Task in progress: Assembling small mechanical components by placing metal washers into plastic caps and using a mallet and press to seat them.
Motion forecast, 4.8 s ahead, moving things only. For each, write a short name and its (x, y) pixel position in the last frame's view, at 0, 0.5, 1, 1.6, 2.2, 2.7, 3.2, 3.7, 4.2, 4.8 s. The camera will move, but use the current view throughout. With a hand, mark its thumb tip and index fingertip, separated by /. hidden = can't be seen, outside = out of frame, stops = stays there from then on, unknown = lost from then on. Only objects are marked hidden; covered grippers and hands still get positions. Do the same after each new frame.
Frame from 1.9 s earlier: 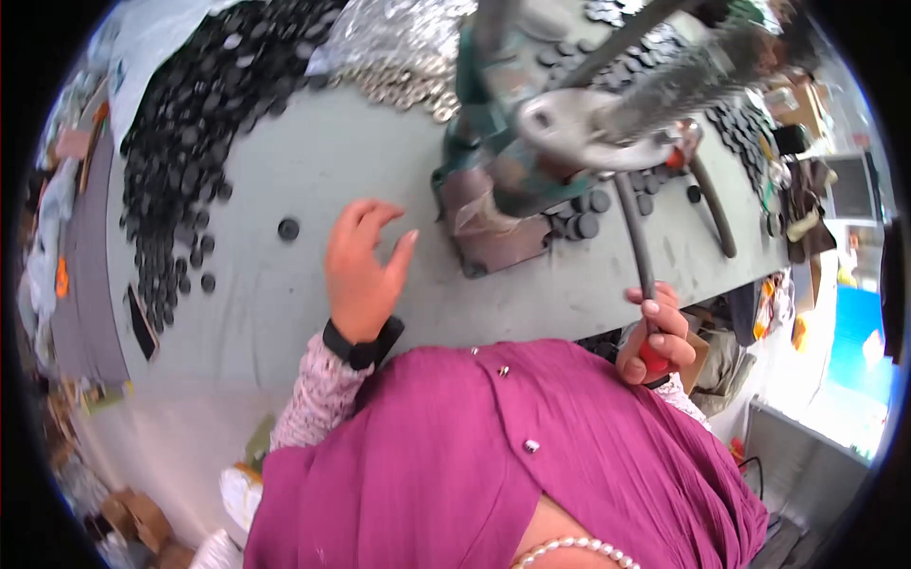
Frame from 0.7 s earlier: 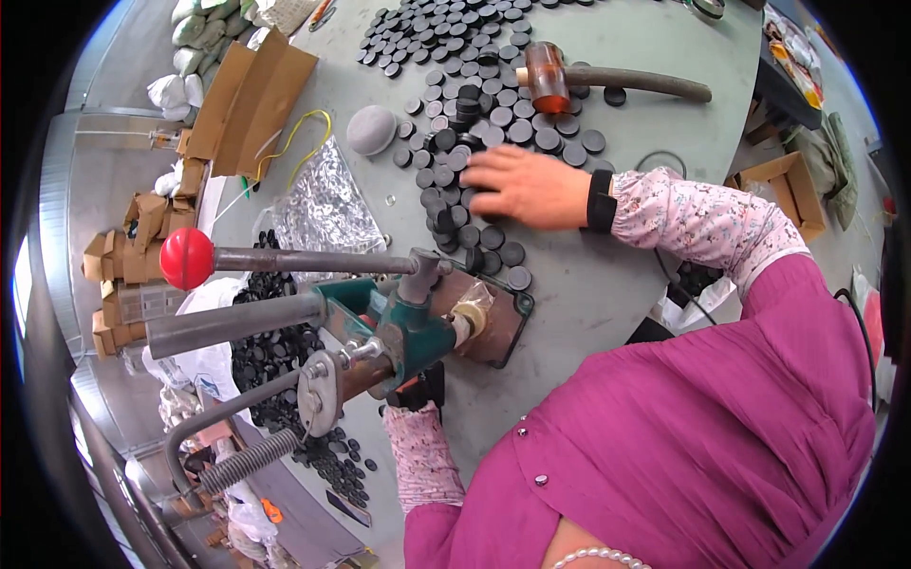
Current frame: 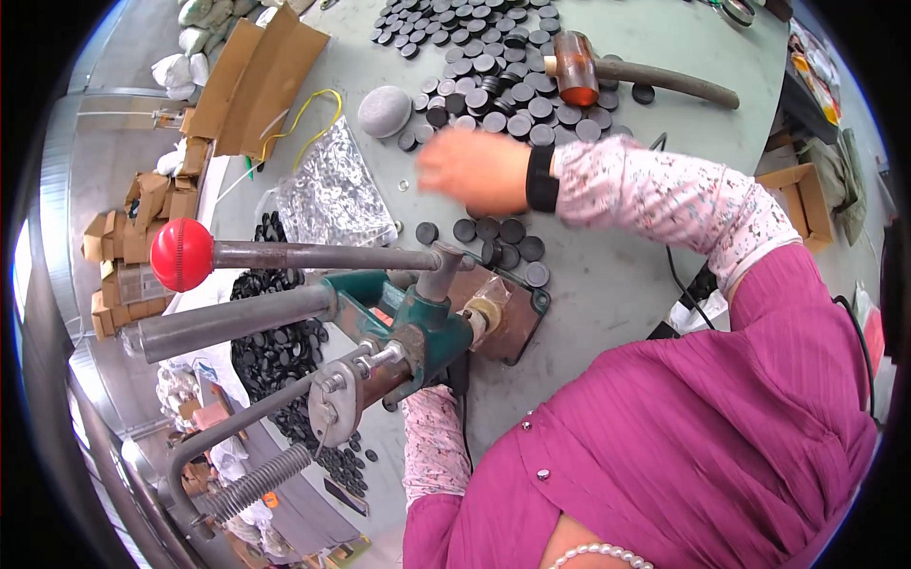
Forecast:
bunch of flat black caps: (491, 117) (491, 117) (483, 173) (575, 200) stops
left hand: (413, 309)/(395, 300) (419, 286)/(402, 276) (409, 291)/(398, 279) (535, 324)/(443, 294) (339, 283)/(319, 276) (322, 280)/(297, 277) (389, 380)/(368, 356) (416, 425)/(384, 411) (417, 415)/(406, 405) (442, 379)/(425, 370)
right hand: (462, 188)/(435, 184) (506, 257)/(479, 250) (535, 240)/(518, 234) (559, 297)/(550, 298) (411, 367)/(395, 360) (335, 256)/(337, 225) (377, 313)/(366, 304) (412, 369)/(394, 366) (449, 330)/(433, 328) (464, 329)/(451, 325)

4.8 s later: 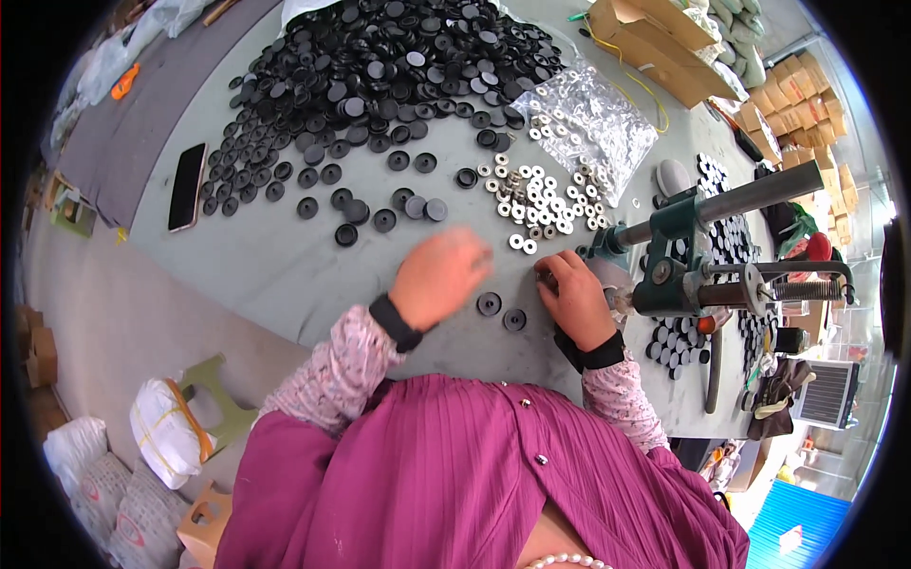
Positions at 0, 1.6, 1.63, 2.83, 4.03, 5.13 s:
black plastic cap: (436, 209) (436, 209) (436, 209) (436, 209) (457, 218) (468, 232)
metal washer: (548, 280) (484, 283) (479, 277) stops
left hand: (481, 274)/(481, 252) (408, 200)/(403, 181) (410, 209)/(407, 189) (421, 326)/(421, 298) (437, 278)/(437, 249) (468, 233)/(463, 221)
right hand: (543, 283)/(541, 268) (496, 276)/(498, 261) (506, 266)/(510, 251) (478, 277)/(475, 255) (475, 224)/(477, 212) (531, 248)/(538, 235)

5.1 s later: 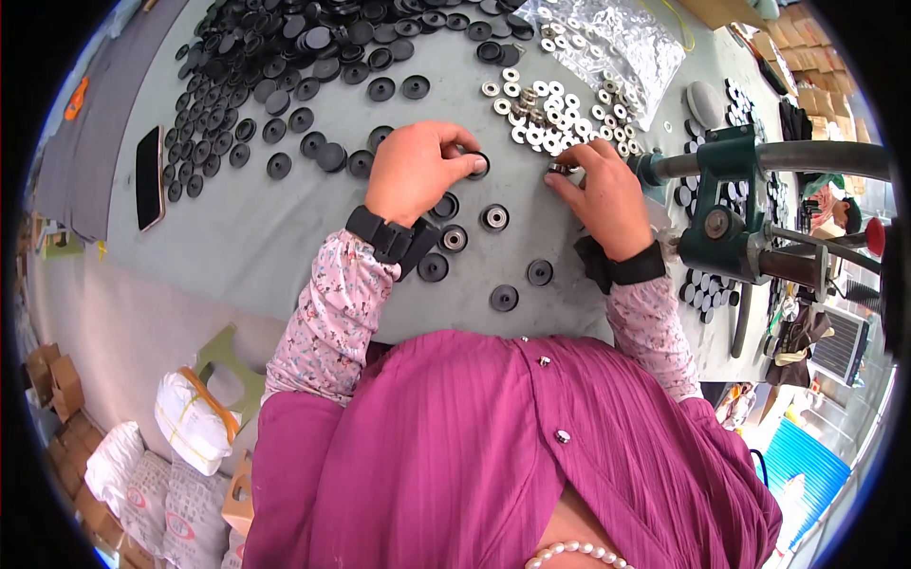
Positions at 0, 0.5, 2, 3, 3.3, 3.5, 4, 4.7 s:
black plastic cap: (433, 267) (433, 267) (433, 267) (433, 267) (470, 284) (432, 286) (361, 264) (361, 264)
black plastic cap: (504, 297) (504, 297) (504, 297) (517, 255) (497, 281) (454, 284) hidden hidden
left hand: (477, 164)/(469, 149) (429, 216)/(428, 200) (433, 231)/(416, 212) (369, 231)/(363, 214) (458, 297)/(458, 269) (426, 299)/(430, 272) (340, 166)/(333, 138) (363, 181)/(362, 163)
right hand: (554, 177)/(560, 161) (499, 205)/(498, 188) (496, 263)/(496, 241) (516, 276)/(517, 245) (499, 298)/(493, 264) (458, 308)/(440, 267) (387, 111)/(378, 101) (417, 111)/(407, 94)

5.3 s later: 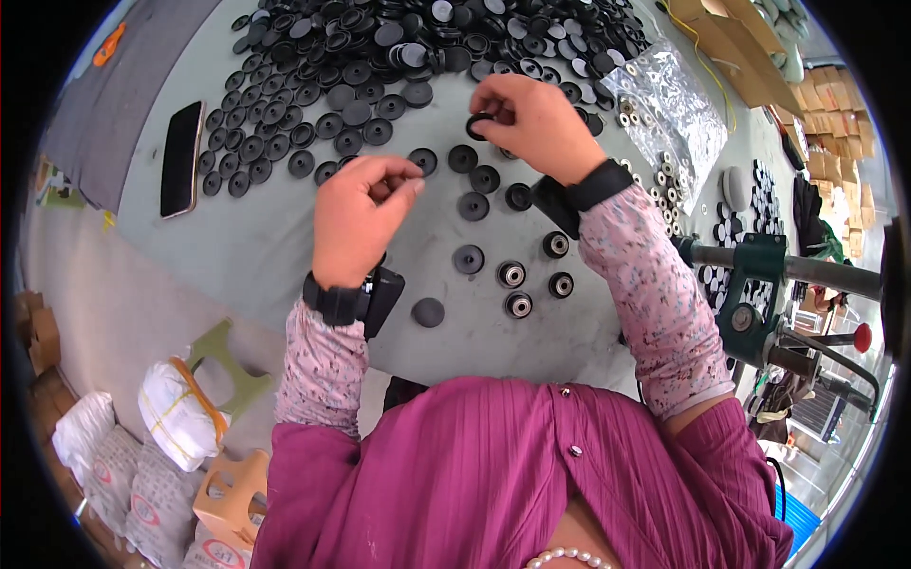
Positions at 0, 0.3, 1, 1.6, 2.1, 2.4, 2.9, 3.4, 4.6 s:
black plastic cap: (480, 127) (502, 234) (500, 233) (500, 233) (500, 233) (500, 233) (497, 233) (482, 284) (482, 284)
black plastic cap: hidden hidden hidden hidden hidden hidden hidden (497, 112) (472, 198)
metal washer: (350, 188) (350, 188) (350, 188) (350, 188) (345, 179) (488, 226) (488, 232) (483, 284) (483, 284)
left hand: (416, 191)/(413, 177) (462, 280)/(471, 244) (359, 178)/(361, 151) (341, 224)/(334, 213) (362, 191)/(361, 175) (499, 234)/(495, 226) (495, 234)/(490, 218) (494, 134)/(490, 113) (467, 215)/(469, 200)
right hand: (481, 134)/(479, 113) (514, 226)/(509, 210) (566, 214)/(573, 194) (527, 199)/(526, 185) (542, 196)/(545, 169) (608, 215)/(614, 191) (610, 238)/(616, 219) (608, 230)/(612, 216) (490, 213)/(486, 200)

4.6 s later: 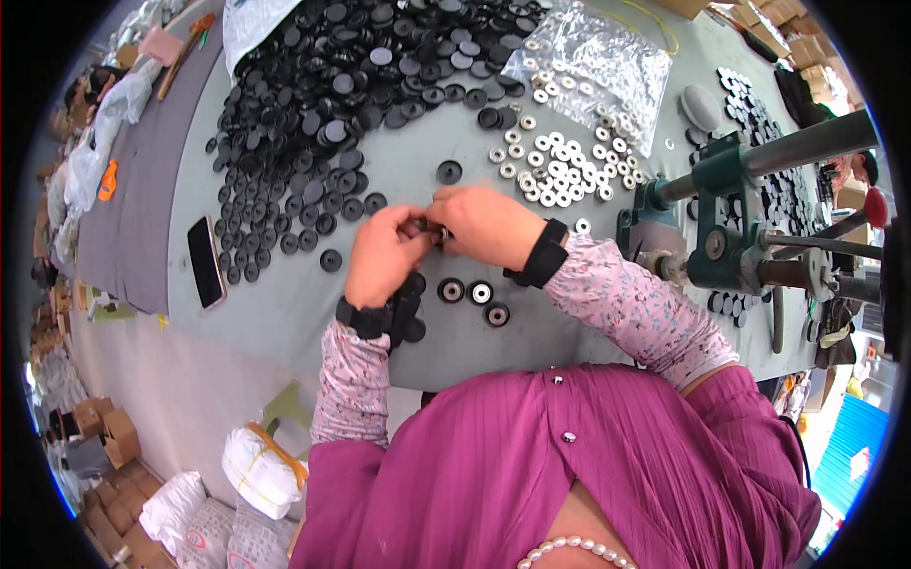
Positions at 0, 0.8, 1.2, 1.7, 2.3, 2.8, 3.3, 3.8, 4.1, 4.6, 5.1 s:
mallet with amber head: (777, 306) (777, 306) (777, 306) (777, 306) (777, 306) (777, 306) (777, 306) (777, 306) (777, 306) (798, 290) (619, 334)
black plastic cap: (424, 226) (453, 244) stops
black plastic cap: (450, 172) (449, 185) (460, 222) (460, 222) (460, 222) (460, 222) (460, 222) (460, 222) (460, 222) (460, 222) (450, 240)
black plastic cap: hidden hidden (427, 188) (423, 200) (425, 202) (429, 203) (424, 206) (451, 199) (442, 202) stops
black plastic cap: hidden hidden (493, 234) (474, 184) (465, 187) stops
metal washer: hidden hidden hidden (493, 166) (460, 188) stops
left hand: (431, 240)/(430, 226) (452, 196)/(440, 168) (435, 199)/(424, 177) (435, 192)/(434, 180) (434, 187)/(433, 179) (436, 190)/(437, 183) (431, 195)/(436, 187) (434, 193)/(433, 185) (361, 186)/(360, 184) (424, 224)/(429, 208) (465, 242)/(458, 227)
right hand: (449, 231)/(443, 221) (490, 165)/(491, 146) (502, 251)/(496, 225) (499, 167)/(499, 153) (478, 192)/(472, 178) (510, 191)/(500, 167) (458, 211)/(450, 195) (585, 370)/(573, 348) (753, 312)/(762, 300) (783, 315)/(785, 319) (630, 367)/(640, 332)

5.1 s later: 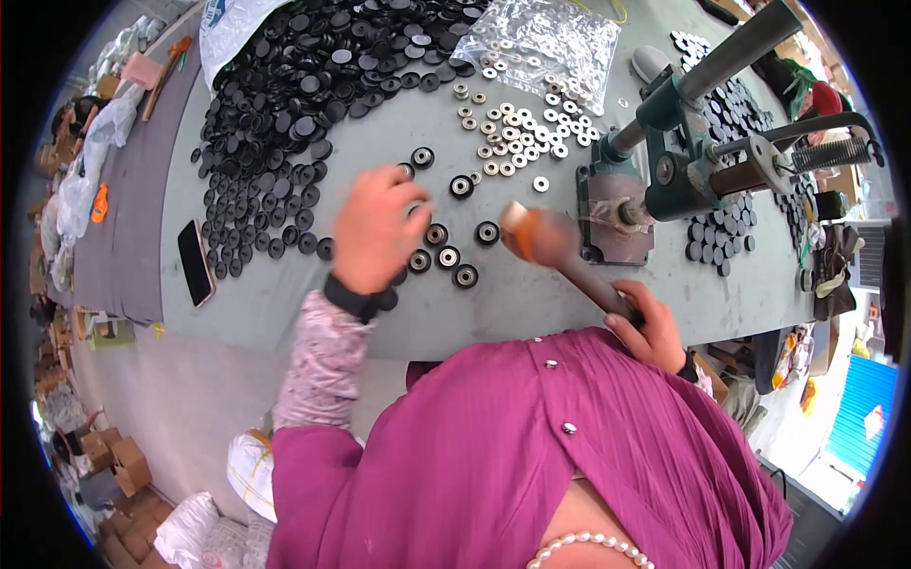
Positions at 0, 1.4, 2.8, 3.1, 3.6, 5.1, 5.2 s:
mallet with amber head: (572, 263) (384, 193) (462, 248) (497, 293) (431, 318) (622, 288) (631, 292)
black plastic cap: (386, 299) (386, 299) (378, 296) (364, 295) (359, 302) (427, 269) (455, 249)
black plastic cap: (413, 212) (354, 220) stops
left hand: (427, 213)/(420, 200) (321, 266)/(319, 263) (397, 296)/(378, 278) (382, 300)/(364, 282) (373, 305)/(358, 288) (416, 265)/(414, 258) (451, 261)/(445, 248)
right hand: (610, 322)/(615, 287) (520, 224)/(495, 180) (585, 289)/(563, 244) (606, 309)/(587, 268) (576, 306)/(545, 266) (647, 338)/(637, 304) (650, 342)/(640, 308)

